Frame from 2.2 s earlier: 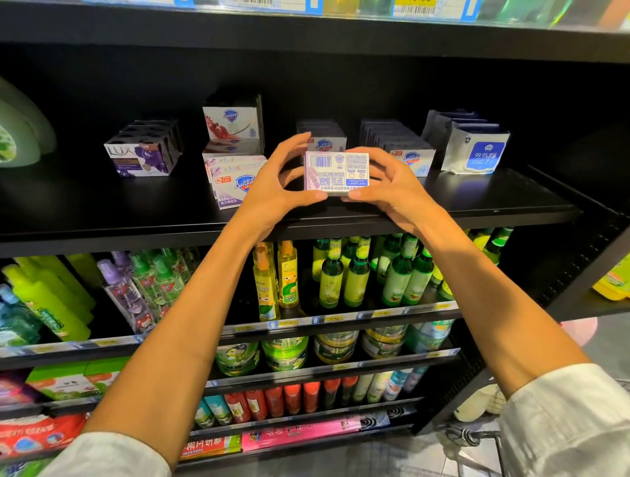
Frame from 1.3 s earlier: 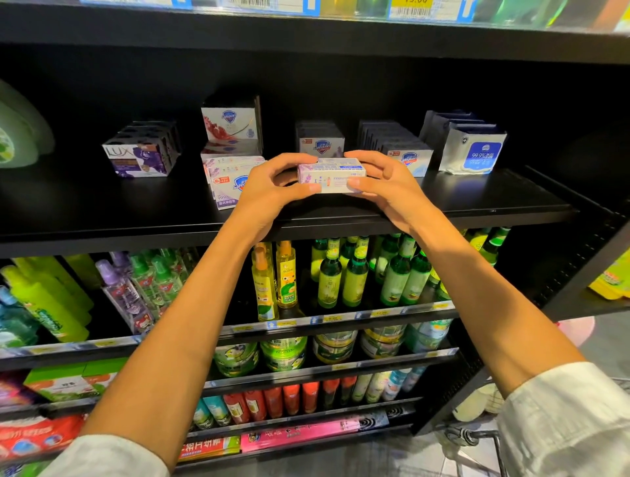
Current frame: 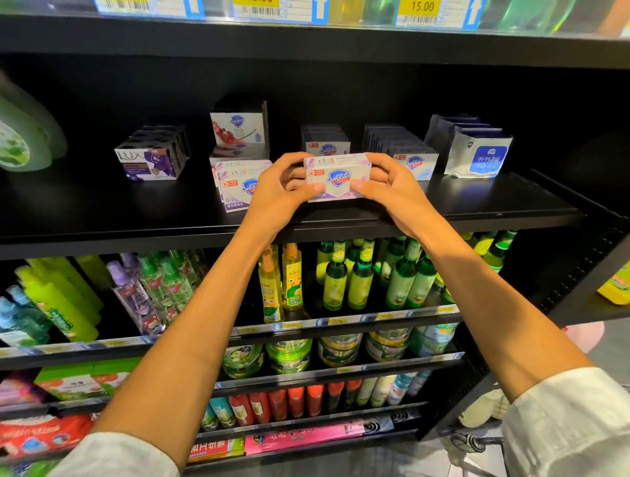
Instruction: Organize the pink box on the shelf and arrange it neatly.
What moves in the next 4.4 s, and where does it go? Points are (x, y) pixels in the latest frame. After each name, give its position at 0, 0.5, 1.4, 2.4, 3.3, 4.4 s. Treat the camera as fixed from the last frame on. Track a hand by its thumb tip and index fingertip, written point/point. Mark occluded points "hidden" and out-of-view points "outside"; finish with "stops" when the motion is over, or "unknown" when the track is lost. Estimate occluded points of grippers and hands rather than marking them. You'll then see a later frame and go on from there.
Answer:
pink and white Safeguard soap box: (338, 177) (267, 148) (241, 145) stops
pink and white Safeguard soap box: (328, 148) (328, 148) (328, 148) (326, 154) (339, 170) (342, 174)
left hand: (321, 189)/(310, 162) (253, 161)/(237, 134) (219, 148)/(191, 121) (321, 229)/(315, 207) (324, 224)/(315, 207) (335, 197)/(316, 158)
right hand: (352, 188)/(357, 164) (331, 227)/(326, 203) (332, 217)/(326, 202) (324, 154)/(344, 134) (353, 172)/(361, 158) (354, 201)/(357, 156)

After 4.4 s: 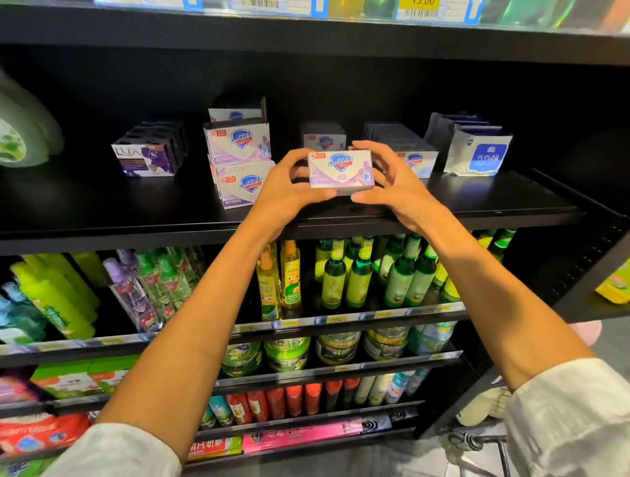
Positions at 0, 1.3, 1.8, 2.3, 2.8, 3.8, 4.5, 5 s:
left hand: (334, 193)/(315, 154) (331, 193)/(324, 161) (327, 181)/(321, 168) (330, 197)/(318, 148) (327, 195)/(319, 159) (329, 190)/(327, 162) (328, 186)/(319, 164) (330, 198)/(324, 158)
right hand: (352, 198)/(356, 152) (359, 190)/(358, 165) (354, 200)/(360, 150) (353, 206)/(354, 163) (356, 199)/(357, 157) (355, 194)/(356, 162) (357, 183)/(357, 160) (358, 179)/(357, 163)

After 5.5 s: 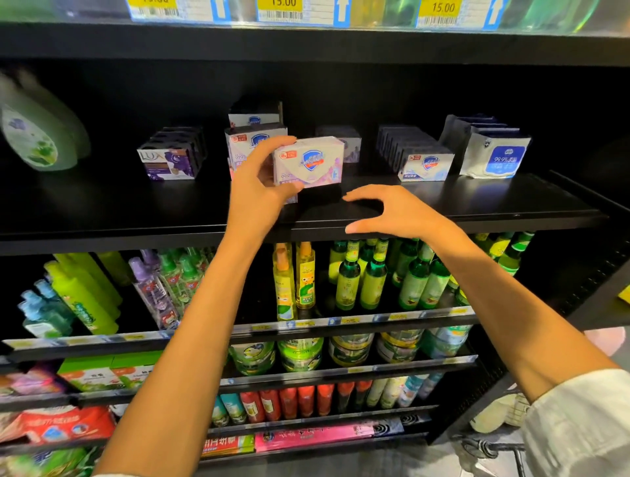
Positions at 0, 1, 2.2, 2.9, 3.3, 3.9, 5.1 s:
pink and white Safeguard soap box: (308, 162) (267, 153) stops
pink and white Safeguard soap box: (349, 148) (349, 148) (338, 148) (343, 159) (362, 170) (373, 176) (363, 176)
left hand: (300, 188)/(293, 146) (258, 174)/(242, 134) (335, 233)/(332, 209) (338, 232)/(334, 207) (338, 231)/(333, 210) (355, 201)/(353, 150) (349, 189)/(338, 157)
right hand: (348, 227)/(345, 198) (347, 230)/(342, 203) (338, 150)/(356, 133) (349, 165)/(362, 156) (375, 166)/(380, 159) (386, 168)/(385, 164) (375, 195)/(379, 155)

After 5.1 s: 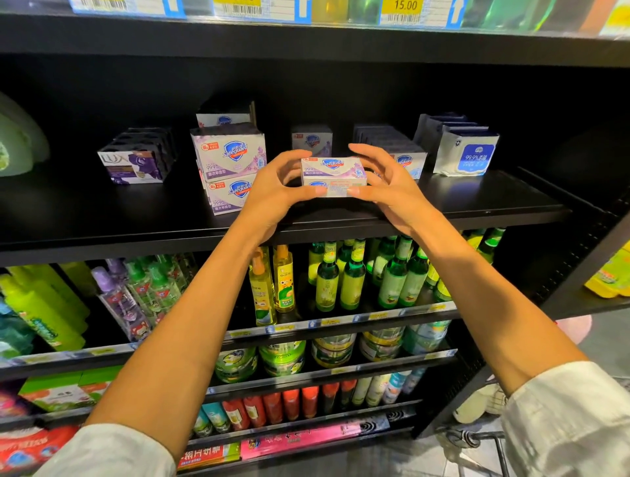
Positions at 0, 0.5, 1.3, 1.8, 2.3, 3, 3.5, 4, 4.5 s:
left hand: (321, 190)/(310, 157) (328, 189)/(319, 157) (321, 184)/(315, 157) (316, 176)/(312, 160) (321, 193)/(309, 157) (319, 193)/(313, 162) (320, 180)/(313, 165) (322, 189)/(312, 162) (301, 233)/(292, 216)
right hand: (348, 196)/(352, 155) (351, 192)/(351, 162) (352, 180)/(352, 165) (343, 205)/(348, 159) (344, 190)/(349, 164) (348, 189)/(347, 166) (350, 186)/(353, 164) (348, 190)/(352, 167) (345, 189)/(348, 168)

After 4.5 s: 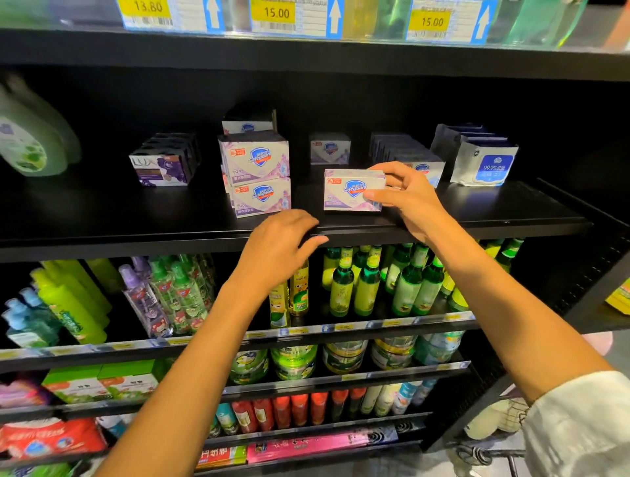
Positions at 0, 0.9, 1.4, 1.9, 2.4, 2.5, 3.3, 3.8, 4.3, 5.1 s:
pink and white Safeguard soap box: (354, 190) (311, 177) (316, 175) stops
pink and white Safeguard soap box: (330, 151) (330, 151) (330, 151) (331, 150) (340, 152) (348, 150) (366, 187) (357, 189) (358, 186) (362, 188)
left hand: (321, 238)/(313, 221) (317, 243)/(310, 225) (353, 236)/(351, 206) (353, 236)/(351, 208) (354, 238)/(351, 211) (355, 237)/(352, 210) (341, 209)/(328, 179) (339, 212)/(334, 172) (343, 210)/(330, 156) (345, 201)/(330, 165)
right hand: (365, 197)/(368, 176) (330, 187)/(330, 175) (346, 158)/(353, 149) (331, 160)/(345, 144) (345, 153)/(358, 145) (352, 152)/(366, 145) (376, 187)/(378, 172) (368, 197)/(369, 172) (370, 207)/(367, 172) (373, 205)/(368, 178)

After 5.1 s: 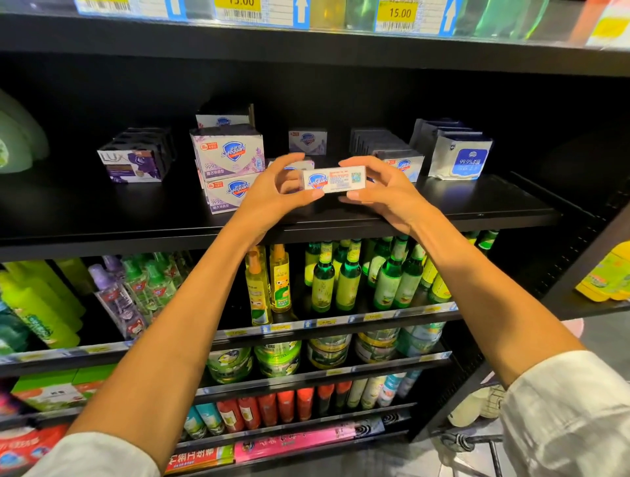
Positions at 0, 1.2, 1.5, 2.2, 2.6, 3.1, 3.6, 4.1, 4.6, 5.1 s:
pink and white Safeguard soap box: (334, 180) (330, 180) (327, 174) (329, 180) (329, 182) (329, 185) (314, 189) (296, 180) stops
left hand: (320, 194)/(305, 158) (317, 208)/(310, 164) (320, 195)/(307, 162) (315, 196)/(309, 167) (318, 186)/(311, 171) (317, 191)/(304, 171) (303, 232)/(296, 220) (305, 231)/(298, 220) (328, 232)/(332, 204) (328, 232)/(333, 208)
right hand: (348, 199)/(343, 172) (351, 179)/(346, 167) (346, 204)/(345, 159) (348, 184)/(346, 160) (348, 190)/(344, 169) (346, 192)/(345, 171) (326, 196)/(333, 175) (305, 187)/(319, 158) (332, 155)/(331, 151) (309, 150)/(320, 140)

